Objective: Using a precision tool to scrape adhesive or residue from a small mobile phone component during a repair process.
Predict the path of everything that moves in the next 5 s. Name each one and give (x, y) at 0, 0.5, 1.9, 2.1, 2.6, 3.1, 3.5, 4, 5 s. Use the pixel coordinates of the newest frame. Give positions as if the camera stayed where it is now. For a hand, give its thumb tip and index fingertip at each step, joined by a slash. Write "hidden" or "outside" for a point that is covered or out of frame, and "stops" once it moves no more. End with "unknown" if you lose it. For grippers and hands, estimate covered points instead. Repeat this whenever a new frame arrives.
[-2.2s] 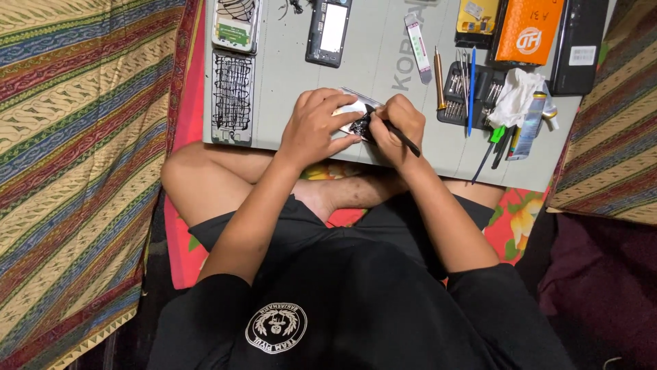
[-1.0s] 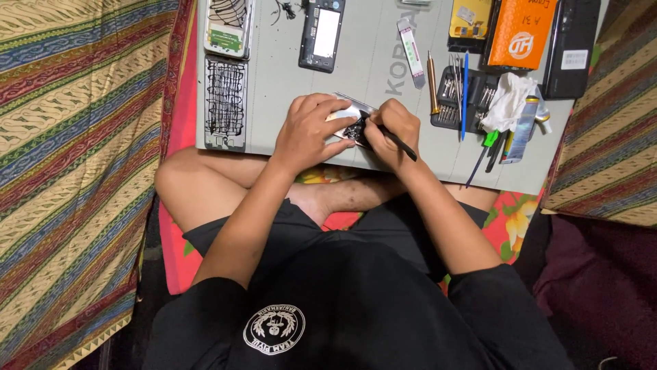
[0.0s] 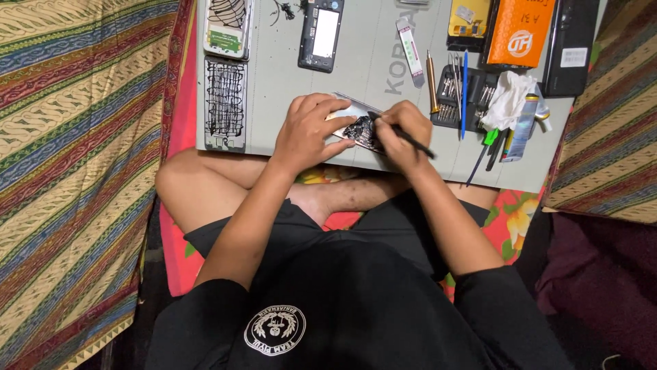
black precision scraper tool: (403, 135) (422, 139) (378, 128) (377, 130) (376, 126) (376, 126) (376, 125) (375, 121) (375, 118)
left hand: (357, 141)/(353, 122) (355, 142)/(356, 113) (369, 133)/(366, 94) (367, 132)/(364, 94) (369, 135)/(362, 95) (368, 132)/(356, 82) stops
right hand: (381, 118)/(386, 123) (408, 113)/(407, 114) (380, 138)/(378, 120) (380, 139)/(378, 121) (383, 138)/(380, 118) (386, 136)/(377, 122) (385, 137)/(378, 124) (382, 133)/(376, 117) (380, 124)/(379, 123)

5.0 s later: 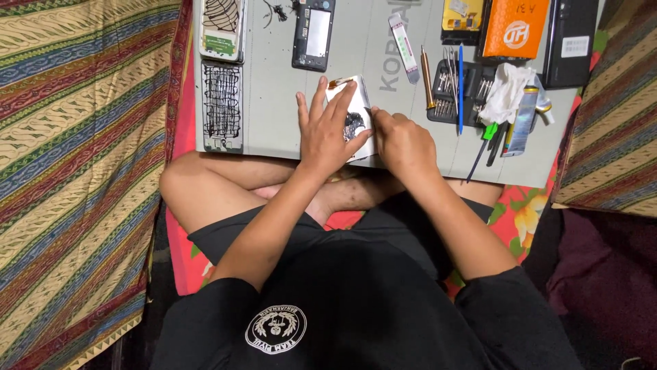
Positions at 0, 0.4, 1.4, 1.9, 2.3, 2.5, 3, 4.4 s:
black precision scraper tool: (373, 115) (373, 111) (372, 110) (373, 112) (374, 122) (374, 122) (375, 129) (374, 112)
left hand: (370, 131)/(354, 84) (370, 131)/(354, 84) (369, 131)/(353, 84) (371, 130)/(354, 86) (371, 131)/(360, 100) stops
right hand: (378, 121)/(377, 121) (378, 117)/(377, 115) (383, 119)/(375, 105) (381, 119)/(378, 115) (384, 127)/(380, 123) (384, 130)/(380, 123) (387, 137)/(382, 131) (379, 121)/(377, 107)

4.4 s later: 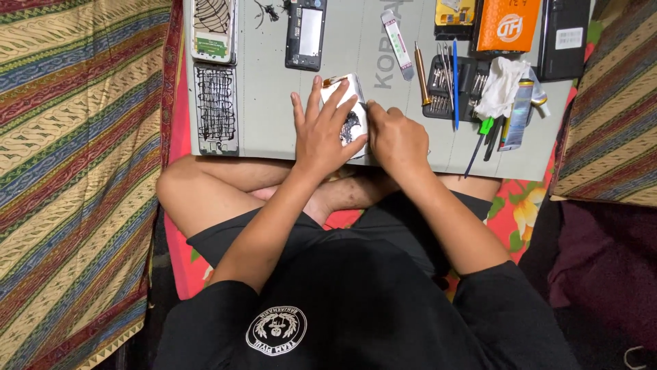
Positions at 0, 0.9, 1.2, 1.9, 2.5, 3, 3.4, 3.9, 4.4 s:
black precision scraper tool: (369, 110) (379, 107) (390, 112) (385, 123) (388, 123) (371, 121) (368, 120) (369, 122) (371, 125)
left hand: (366, 135)/(355, 100) (364, 135)/(348, 89) (368, 134)/(347, 90) (360, 133)/(353, 102) (369, 133)/(354, 104) (355, 124)/(351, 122) stops
right hand: (374, 119)/(372, 105) (371, 111)/(369, 108) (376, 115)/(375, 115) (370, 122)/(367, 128) (387, 132)/(389, 108) (383, 134)/(375, 122) stops

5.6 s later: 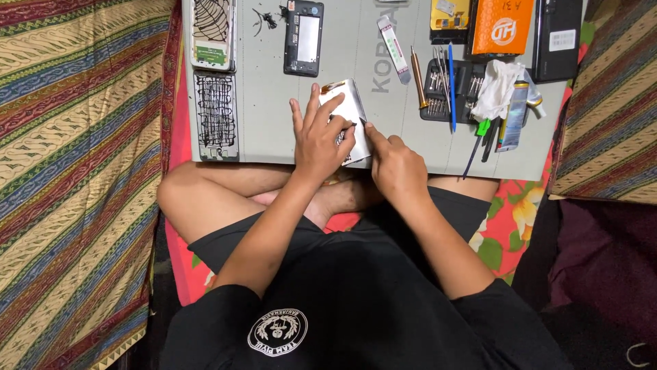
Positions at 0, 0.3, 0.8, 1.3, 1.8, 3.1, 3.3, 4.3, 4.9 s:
black precision scraper tool: (366, 125) (366, 125) (366, 125) (366, 126) (364, 124) (364, 119) (364, 122) (350, 98) (349, 97)
right hand: (382, 148)/(369, 127) (382, 148)/(369, 127) (381, 148)/(369, 127) (382, 152)/(369, 128) (380, 149)/(368, 125) (377, 144)/(366, 121) (376, 144)/(366, 121) (363, 120)/(354, 98) (361, 123)/(353, 99)

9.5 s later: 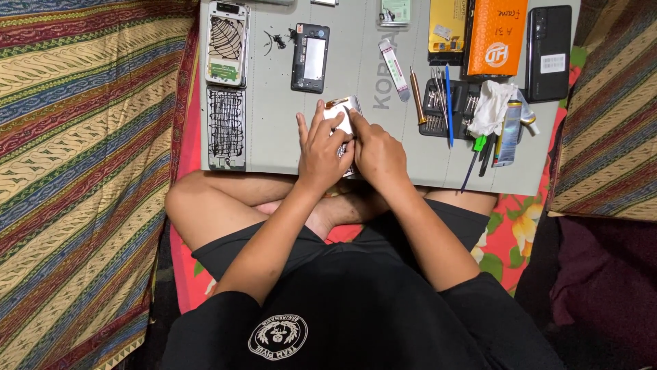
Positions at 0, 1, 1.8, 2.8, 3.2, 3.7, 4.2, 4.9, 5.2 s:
black precision scraper tool: (349, 112) (348, 111) (347, 113) (373, 123) (386, 117) (385, 108) (386, 101) (380, 107) (380, 105)
left hand: (351, 140)/(347, 140) (350, 140)/(347, 141) (350, 140)/(346, 141) (349, 138)/(342, 124) (348, 139)/(345, 120) (349, 140)/(346, 120) (349, 140)/(347, 119) (349, 138)/(345, 124) (349, 139)/(345, 124)
right hand: (358, 138)/(352, 114) (359, 137)/(353, 116) (356, 139)/(350, 117) (370, 138)/(373, 126) (381, 105)/(370, 108) (374, 104)/(369, 107) (372, 98)/(369, 102) (369, 102)/(364, 108) (371, 101)/(366, 108)

